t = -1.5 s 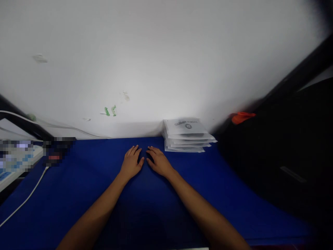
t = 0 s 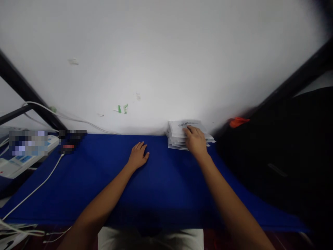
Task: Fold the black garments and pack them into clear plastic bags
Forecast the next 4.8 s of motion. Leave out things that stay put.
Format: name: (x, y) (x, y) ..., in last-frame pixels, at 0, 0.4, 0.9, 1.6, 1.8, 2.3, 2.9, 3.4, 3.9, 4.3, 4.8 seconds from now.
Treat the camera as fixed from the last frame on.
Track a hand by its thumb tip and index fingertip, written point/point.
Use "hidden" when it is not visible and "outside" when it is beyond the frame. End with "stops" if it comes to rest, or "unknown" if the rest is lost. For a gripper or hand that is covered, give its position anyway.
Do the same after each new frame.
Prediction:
frosted plastic bag with logo: (187, 129) (179, 133) (150, 157) (147, 144) (146, 144) (145, 143) (144, 143) (145, 143) (147, 143) (148, 143) (150, 143)
left hand: (148, 152)/(147, 145) (147, 150)/(147, 146) (139, 143)/(139, 143) (149, 156)/(152, 153) (150, 157)/(154, 154) (152, 156)/(154, 156) (153, 157)/(156, 156) (151, 155)/(153, 154) (148, 152)/(149, 151) (145, 150)/(146, 149) (138, 146)/(139, 145)
right hand: (189, 137)/(183, 130) (176, 138)/(173, 138) (146, 167)/(143, 165) (161, 155)/(157, 148) (161, 158)/(153, 152) (158, 157)/(154, 156) (157, 157)/(154, 158) (158, 155)/(155, 157) (161, 153)/(158, 155) (162, 152)/(159, 153) (164, 150)/(161, 152)

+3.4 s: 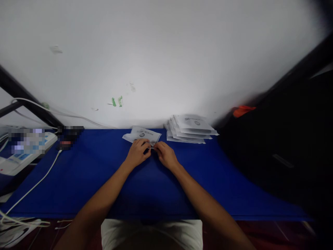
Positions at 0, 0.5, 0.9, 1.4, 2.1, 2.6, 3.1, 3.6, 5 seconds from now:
frosted plastic bag with logo: (143, 136) (144, 137) (146, 137) (148, 136) stops
left hand: (149, 149)/(151, 148) (146, 146)/(147, 145) (142, 144)/(143, 143) (135, 140)/(136, 139) (138, 140)/(138, 141) (132, 137)/(132, 139) (137, 140)/(136, 140) (140, 142)/(139, 144) (138, 143)/(138, 144)
right hand: (156, 148)/(153, 150) (159, 146)/(156, 148) (160, 145)/(157, 146) (161, 143)/(159, 145) (163, 143)/(161, 145) (168, 140)/(166, 142) (165, 143)/(162, 142) (151, 151)/(142, 142) (173, 172)/(165, 174)

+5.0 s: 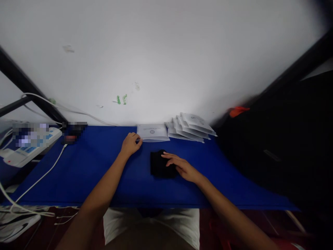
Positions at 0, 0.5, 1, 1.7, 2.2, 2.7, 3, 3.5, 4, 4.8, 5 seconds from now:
black garment: (163, 164) (169, 167) (160, 163) (156, 162) (155, 165) (156, 170) (154, 165) (152, 163) (154, 162) (155, 177) (155, 177)
left hand: (141, 139)/(141, 140) (168, 178)/(170, 156) (154, 167)/(157, 159) (150, 163)/(152, 155) (148, 173)/(147, 159) (140, 156)/(139, 157) (136, 158)/(135, 150) (145, 163)/(144, 159) (141, 169)/(138, 171) (155, 177)/(154, 158) (155, 176)/(154, 158)
right hand: (174, 166)/(167, 167) (171, 171)/(165, 158) (172, 169)/(159, 163) (174, 171)/(167, 161) (181, 175)/(169, 165) (180, 159)/(173, 154) (175, 156)/(172, 149) (169, 166)/(168, 161) (175, 170)/(176, 172) (191, 132)/(192, 127) (189, 127)/(194, 119)

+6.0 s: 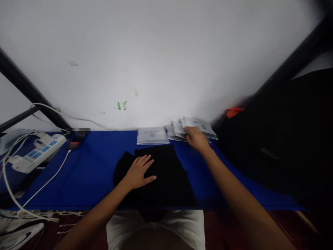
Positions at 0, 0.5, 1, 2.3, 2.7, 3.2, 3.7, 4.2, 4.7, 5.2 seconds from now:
frosted plastic bag with logo: (200, 127) (200, 126) (169, 146) (152, 154) (143, 155) (143, 155) (152, 154) (164, 154) (159, 156) (158, 155)
right hand: (190, 135)/(185, 128) (201, 133)/(198, 125) (173, 152)/(164, 147) (169, 163)/(165, 162) (158, 174)/(152, 172) (158, 173)/(152, 168) (172, 166)/(170, 165) (188, 158)/(191, 158) (180, 166)/(175, 164) (159, 171)/(149, 159)

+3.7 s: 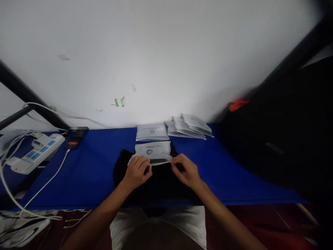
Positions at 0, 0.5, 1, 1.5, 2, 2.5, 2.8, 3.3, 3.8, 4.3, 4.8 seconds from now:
frosted plastic bag with logo: (152, 152) (165, 151) (159, 153) (158, 153) (157, 150) (151, 130) stops
black garment: hidden hidden hidden hidden (155, 160) (166, 177) (166, 172) (163, 168) (157, 165) (156, 167) (151, 166)
left hand: (149, 165)/(151, 166) (146, 164)/(148, 164) (149, 164)/(148, 164) (147, 161)/(147, 163) (146, 161)/(146, 159) (133, 138)/(133, 137) (138, 141)/(139, 139) (164, 172)/(163, 146) (139, 165)/(137, 152) (138, 163)/(140, 159) (147, 173)/(148, 159)
right hand: (173, 164)/(170, 163) (189, 154)/(192, 154) (181, 163)/(176, 160) (159, 168)/(149, 156) (157, 155)/(146, 149) (175, 192)/(162, 175) (180, 177)/(163, 168) (178, 175)/(165, 171) (188, 170)/(176, 167) (189, 171)/(177, 169) (180, 172)/(175, 166)

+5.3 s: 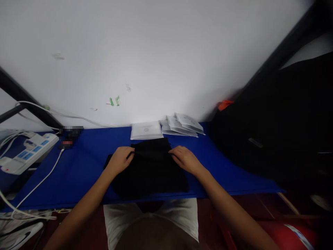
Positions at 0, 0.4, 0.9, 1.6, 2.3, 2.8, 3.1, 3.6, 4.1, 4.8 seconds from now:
frosted plastic bag with logo: (189, 122) (189, 122) (189, 122) (189, 122) (189, 122) (189, 122) (189, 122) (191, 121) (192, 123) (146, 151)
black garment: (148, 162) (147, 161) (147, 161) (148, 167) (148, 166) (149, 166) (147, 169) stops
left hand: (132, 152)/(136, 150) (146, 165)/(149, 158) (138, 160)/(137, 158) (138, 180)/(137, 176) (121, 152)/(121, 143) (142, 170)/(139, 153) (143, 170)/(139, 153) (143, 170)/(139, 153) (142, 170)/(139, 153) (138, 165)/(130, 148)
right hand: (172, 154)/(168, 152) (158, 162)/(156, 153) (162, 159)/(159, 156) (167, 180)/(167, 176) (149, 176)/(151, 160) (149, 177)/(150, 161) (172, 144)/(173, 133) (188, 134)/(183, 124) (191, 127)/(186, 123) (144, 165)/(138, 161)

